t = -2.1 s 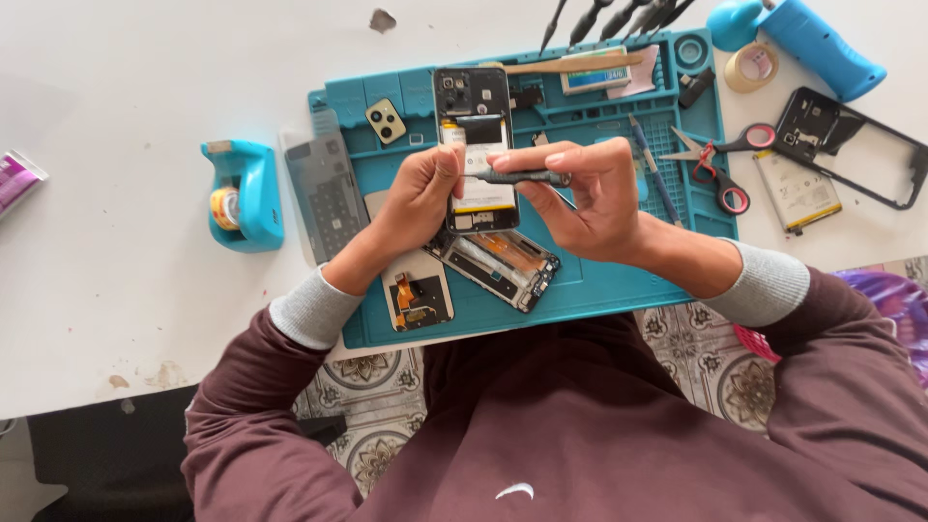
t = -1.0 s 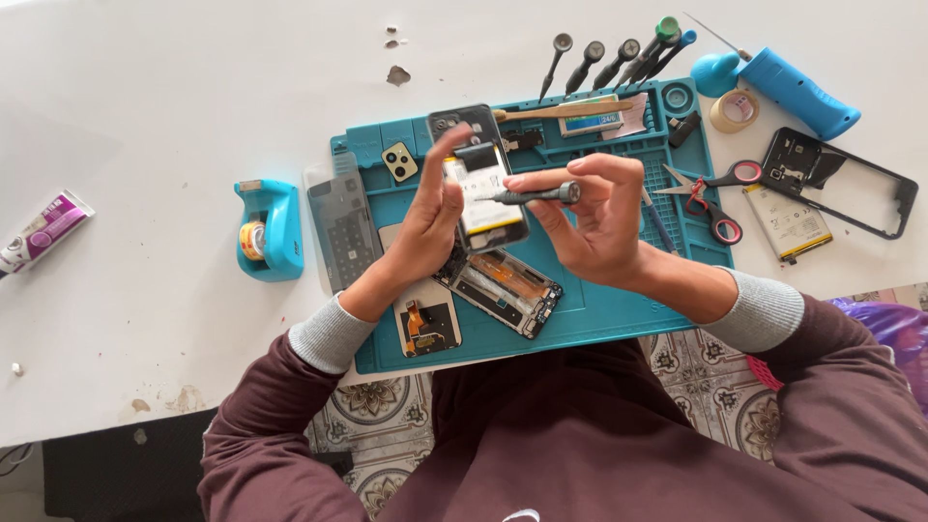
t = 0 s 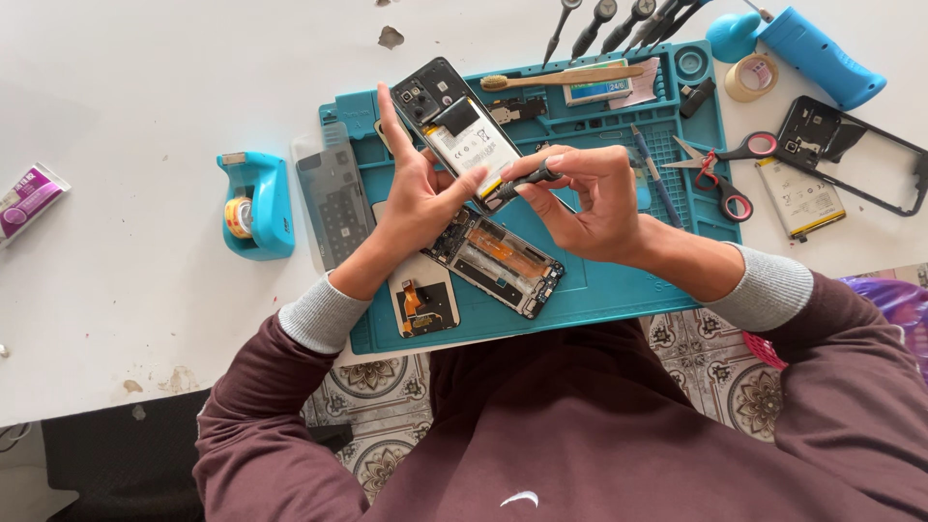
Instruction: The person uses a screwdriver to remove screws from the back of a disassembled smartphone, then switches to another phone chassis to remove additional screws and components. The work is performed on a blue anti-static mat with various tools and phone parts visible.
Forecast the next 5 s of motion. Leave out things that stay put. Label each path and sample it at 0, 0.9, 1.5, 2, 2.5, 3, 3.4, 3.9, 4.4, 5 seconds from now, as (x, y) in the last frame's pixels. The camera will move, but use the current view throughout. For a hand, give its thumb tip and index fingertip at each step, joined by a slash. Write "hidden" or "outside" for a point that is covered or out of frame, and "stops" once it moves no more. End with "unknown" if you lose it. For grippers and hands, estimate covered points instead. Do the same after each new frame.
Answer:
dark gray precision screwdriver: (528, 180) (514, 183) (504, 186) (498, 187) (497, 188) (495, 183) (491, 185) (496, 192) (488, 202) (487, 210)
right hand: (526, 193)/(558, 161) (515, 195)/(541, 162) (498, 206)/(523, 170) (500, 205)/(515, 179) (497, 207)/(510, 175) (499, 207)/(513, 170) (498, 215)/(505, 169) (497, 219)/(515, 179) (492, 221)/(509, 195) (490, 225)/(489, 205)

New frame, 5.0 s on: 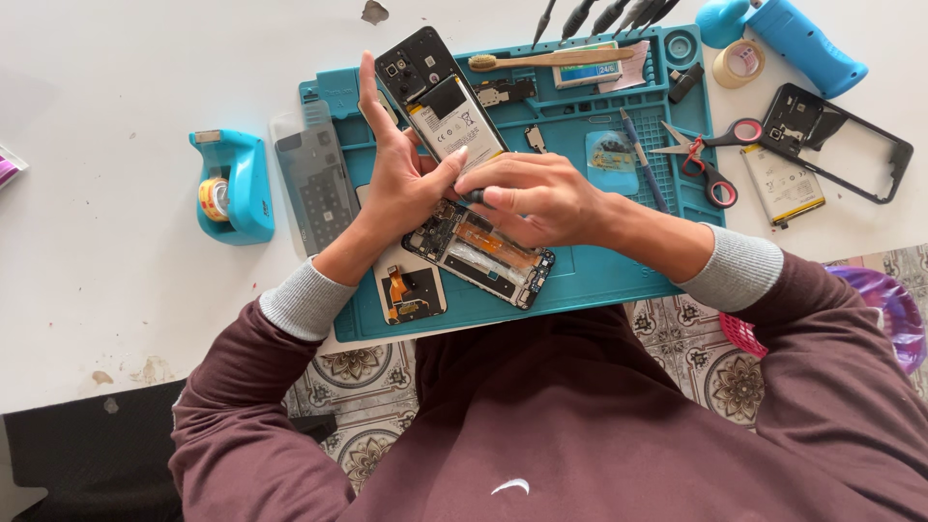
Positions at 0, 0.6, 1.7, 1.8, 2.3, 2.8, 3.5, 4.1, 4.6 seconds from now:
opened black smartphone with white battery: (441, 110) (440, 111) (388, 93) (388, 94) (412, 101) (426, 117) (445, 152) (456, 161) (437, 137)
dark gray precision screwdriver: (474, 196) (482, 188) (511, 99) (514, 98) (520, 95) (529, 102) (530, 104) (533, 102) (535, 89)
left hand: (457, 151)/(363, 57) (455, 153)/(362, 61) (401, 96)/(310, 23) (402, 99)/(310, 26) (427, 116)/(338, 38) (426, 133)/(444, 102) (447, 164)/(458, 146) (454, 173)/(465, 157) (438, 149)/(448, 130)
right hand: (476, 211)/(477, 190) (467, 208)/(488, 183) (502, 112)/(526, 74) (504, 110)/(528, 71) (515, 107)/(541, 57) (525, 114)/(559, 68) (520, 118)/(554, 70) (524, 116)/(557, 64) (528, 98)/(559, 53)

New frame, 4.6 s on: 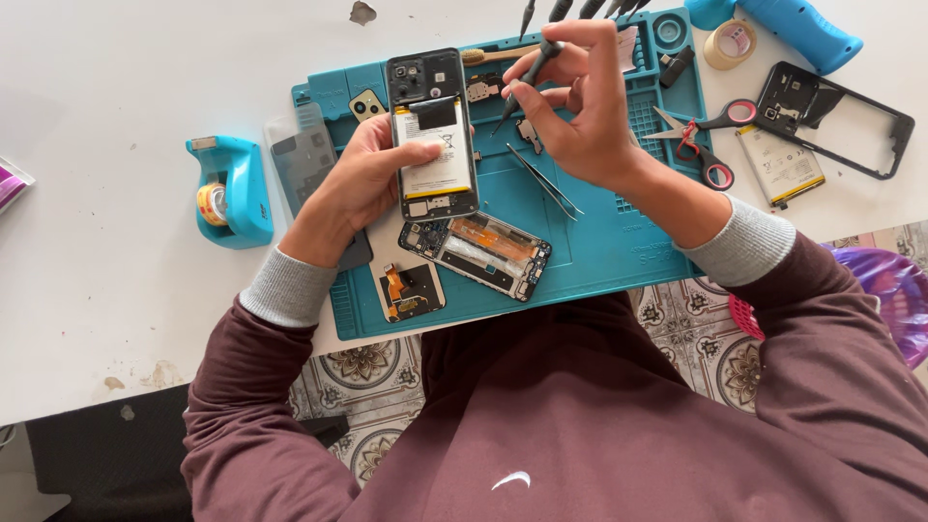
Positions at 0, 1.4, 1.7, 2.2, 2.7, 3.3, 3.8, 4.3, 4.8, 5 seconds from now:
opened black smartphone with white battery: (432, 135) (446, 157) (448, 161) (449, 157) (414, 100) (404, 95) (417, 106) stops
dark gray precision screwdriver: (526, 81) (509, 97) (510, 97) (528, 79) (532, 80) (529, 119) (488, 160) (489, 157) (479, 160) (478, 163)
left hand: (434, 146)/(443, 128) (454, 171)/(458, 140) (453, 176)/(460, 149) (455, 172)/(459, 146) (420, 118)/(413, 103) (419, 117)/(408, 96) (435, 130)/(424, 107) stops
right hand: (520, 91)/(548, 44) (504, 96)/(528, 57) (502, 98)/(526, 59) (521, 78)/(550, 39) (527, 94)/(560, 42) (525, 127)/(564, 89) (486, 176)/(514, 139) (486, 172)/(510, 136) (470, 180)/(483, 133) (469, 185)/(480, 142)

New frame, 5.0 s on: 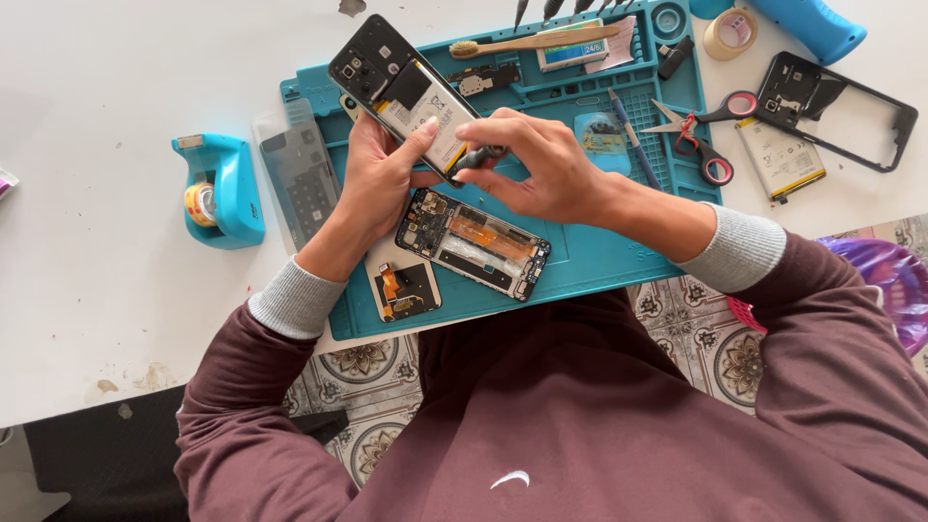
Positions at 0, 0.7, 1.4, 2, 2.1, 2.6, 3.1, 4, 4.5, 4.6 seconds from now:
opened black smartphone with white battery: (410, 100) (411, 98) (414, 96) (401, 90) (383, 77) (365, 73) (373, 78) (387, 86) stops
dark gray precision screwdriver: (473, 158) (474, 171) (472, 179) (487, 155) (527, 97) (518, 64) (528, 65) (513, 92) stops
left hand: (431, 125)/(419, 103) (438, 125)/(423, 101) (438, 127)/(424, 102) (420, 116)/(410, 96) (403, 99)/(392, 76) (384, 92)/(370, 81) (386, 91)/(375, 82) (399, 100)/(386, 81) stops
right hand: (464, 180)/(475, 136) (467, 192)/(477, 161) (463, 197)/(467, 168) (465, 171)/(479, 145) (487, 105)/(510, 78) (491, 77)/(502, 33) (502, 82)/(523, 35) (492, 112)/(505, 67) stops

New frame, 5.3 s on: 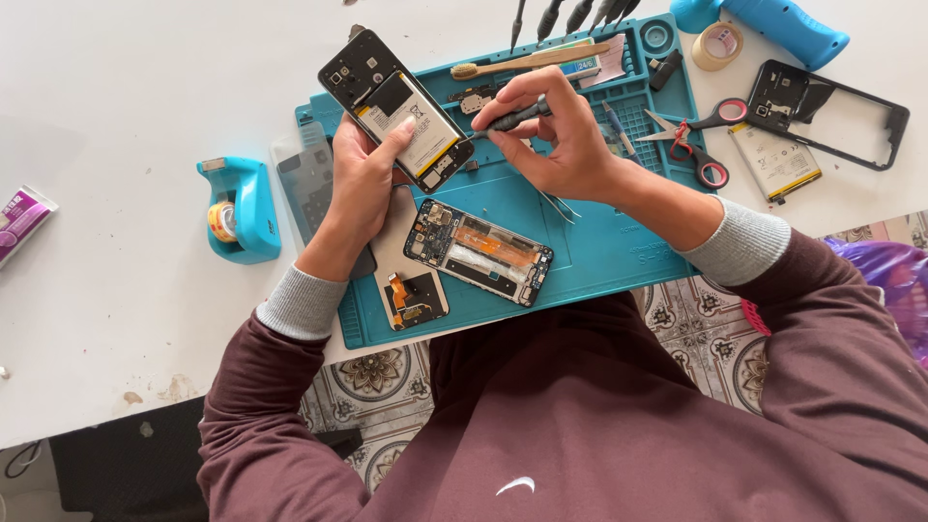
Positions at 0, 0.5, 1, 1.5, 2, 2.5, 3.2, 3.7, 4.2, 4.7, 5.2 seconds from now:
opened black smartphone with white battery: (396, 112) (397, 113) (401, 114) (401, 116) (419, 136) (431, 144) stops
dark gray precision screwdriver: (513, 119) (512, 124) (512, 128) (512, 131) (514, 123) (510, 130) (511, 136) stops
left hand: (406, 125)/(395, 105) (407, 125)/(394, 106) (410, 126)/(399, 108) (407, 123)/(400, 108) (431, 144)/(377, 84) (451, 161)/(455, 156) (458, 168)/(453, 167) stops

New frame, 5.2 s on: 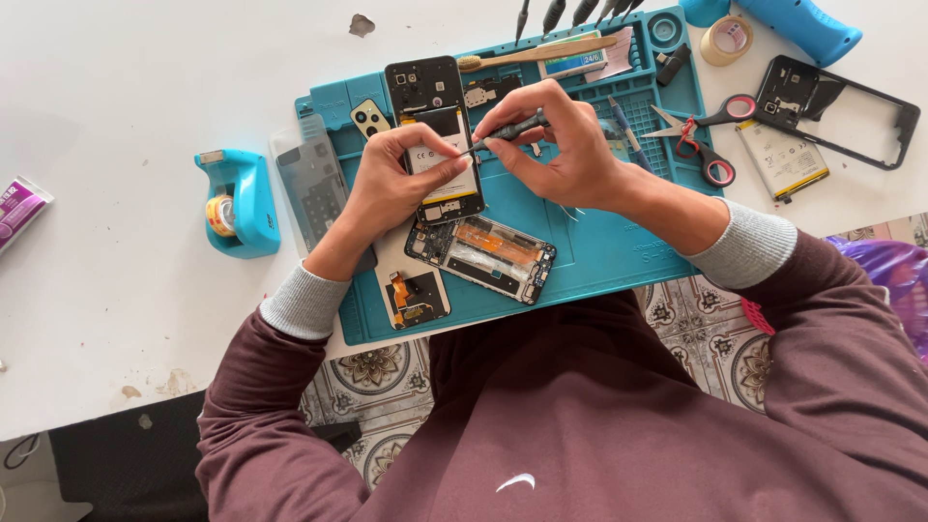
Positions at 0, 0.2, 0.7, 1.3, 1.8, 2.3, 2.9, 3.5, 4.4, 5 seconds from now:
opened black smartphone with white battery: (434, 139) (429, 134) (401, 111) (402, 115) (402, 115) (401, 115) (401, 114) (402, 115) (413, 105) (420, 93)
dark gray precision screwdriver: (510, 132) (519, 117) (504, 137) (498, 145) (486, 156) (480, 165) (484, 155) (479, 169) (484, 163) (516, 150)
left hand: (465, 165)/(457, 164) (461, 155)/(440, 77) (435, 130)/(317, 63) (434, 129)/(325, 58) (432, 128)/(324, 58) (433, 129)/(325, 58) (433, 129)/(325, 58) (433, 128)/(328, 60) (444, 119)/(416, 84) (428, 116)/(432, 93)
right hand: (493, 141)/(501, 109) (506, 127)/(525, 86) (484, 154)/(498, 125) (477, 159)/(502, 141) (474, 182)/(475, 151) (474, 183)/(474, 161) (480, 199)/(467, 148) (475, 193)/(474, 168) (499, 179)/(502, 169) (501, 165)/(517, 142)

